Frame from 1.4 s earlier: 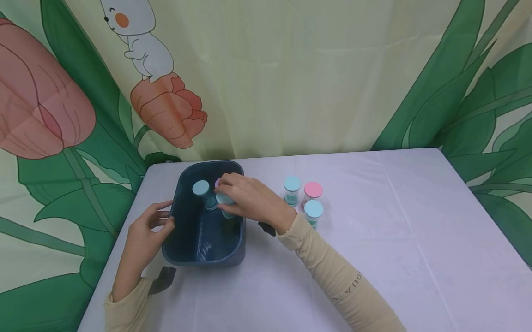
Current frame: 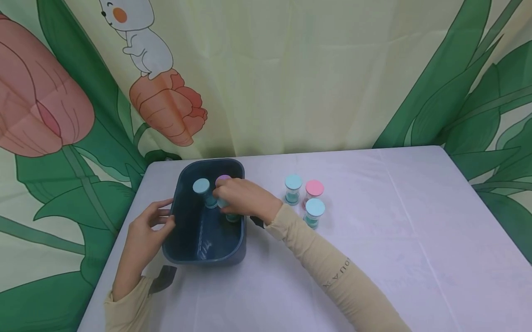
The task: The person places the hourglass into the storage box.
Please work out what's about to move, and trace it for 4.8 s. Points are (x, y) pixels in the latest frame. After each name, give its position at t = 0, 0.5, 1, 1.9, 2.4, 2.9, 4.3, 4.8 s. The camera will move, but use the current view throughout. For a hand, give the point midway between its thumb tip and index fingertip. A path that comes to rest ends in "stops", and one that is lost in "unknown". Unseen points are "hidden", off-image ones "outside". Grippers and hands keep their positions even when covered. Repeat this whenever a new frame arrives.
right hand: (221, 208) (222, 209) (221, 205) (238, 196) (258, 191) (274, 186) (291, 185) (292, 184)

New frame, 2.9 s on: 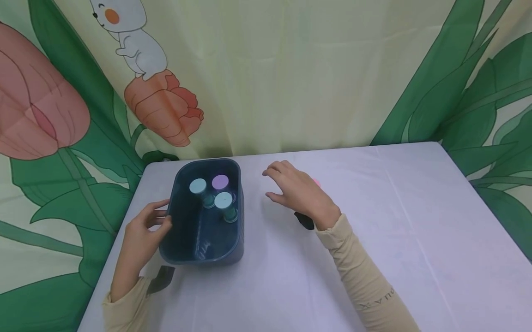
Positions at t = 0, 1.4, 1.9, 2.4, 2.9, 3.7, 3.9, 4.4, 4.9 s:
teal hourglass: hidden (287, 188) (288, 189) (284, 187) (281, 182) (271, 174) (269, 173) (264, 171) (251, 169)
right hand: (269, 186) (287, 185) (288, 184) (284, 182) (282, 178) (274, 168) (271, 166) (266, 163) (252, 160)

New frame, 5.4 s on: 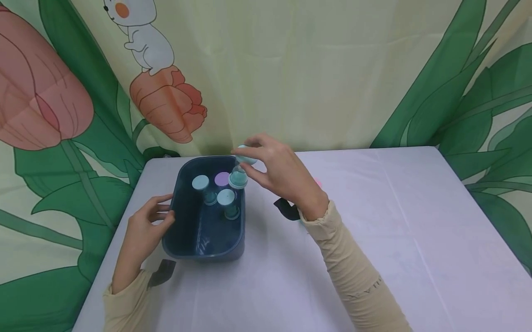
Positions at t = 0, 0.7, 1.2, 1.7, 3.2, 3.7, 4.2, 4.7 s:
teal hourglass: (242, 168) (222, 176) (211, 182) (205, 186) (201, 202) (203, 205) stops
right hand: (240, 160) (218, 168) (204, 173) (195, 178) (188, 195) (191, 198) stops

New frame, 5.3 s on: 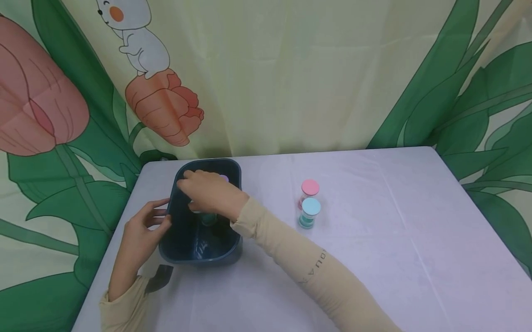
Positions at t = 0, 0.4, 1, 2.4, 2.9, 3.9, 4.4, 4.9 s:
right hand: (187, 200) (194, 195) (215, 195) (275, 198) (292, 198) (307, 206) (307, 213) (306, 214)

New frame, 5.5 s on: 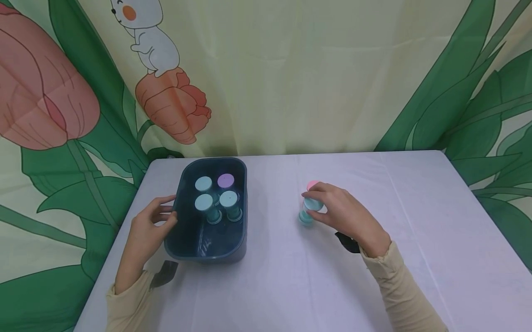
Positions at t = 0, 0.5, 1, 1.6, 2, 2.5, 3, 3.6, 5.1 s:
teal hourglass: (310, 210) (304, 201) (292, 193) (275, 187) (262, 185) (247, 187) (229, 191) (208, 200) (198, 217)
right hand: (310, 206) (303, 198) (292, 191) (275, 185) (262, 183) (246, 184) (226, 188) (202, 196) (188, 215)

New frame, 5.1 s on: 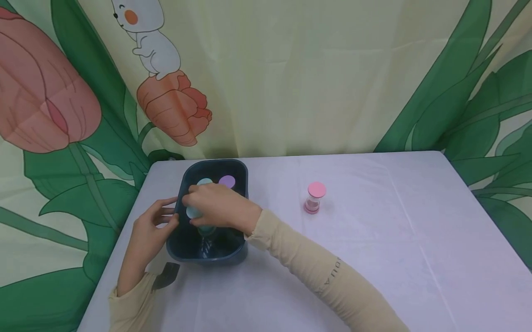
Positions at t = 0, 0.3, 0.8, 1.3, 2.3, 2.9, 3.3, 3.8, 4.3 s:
teal hourglass: (199, 219) (201, 222) (203, 228) stops
right hand: (190, 217) (191, 220) (192, 226) (192, 231) (194, 226) (203, 216) (216, 212) (239, 203) (261, 198)

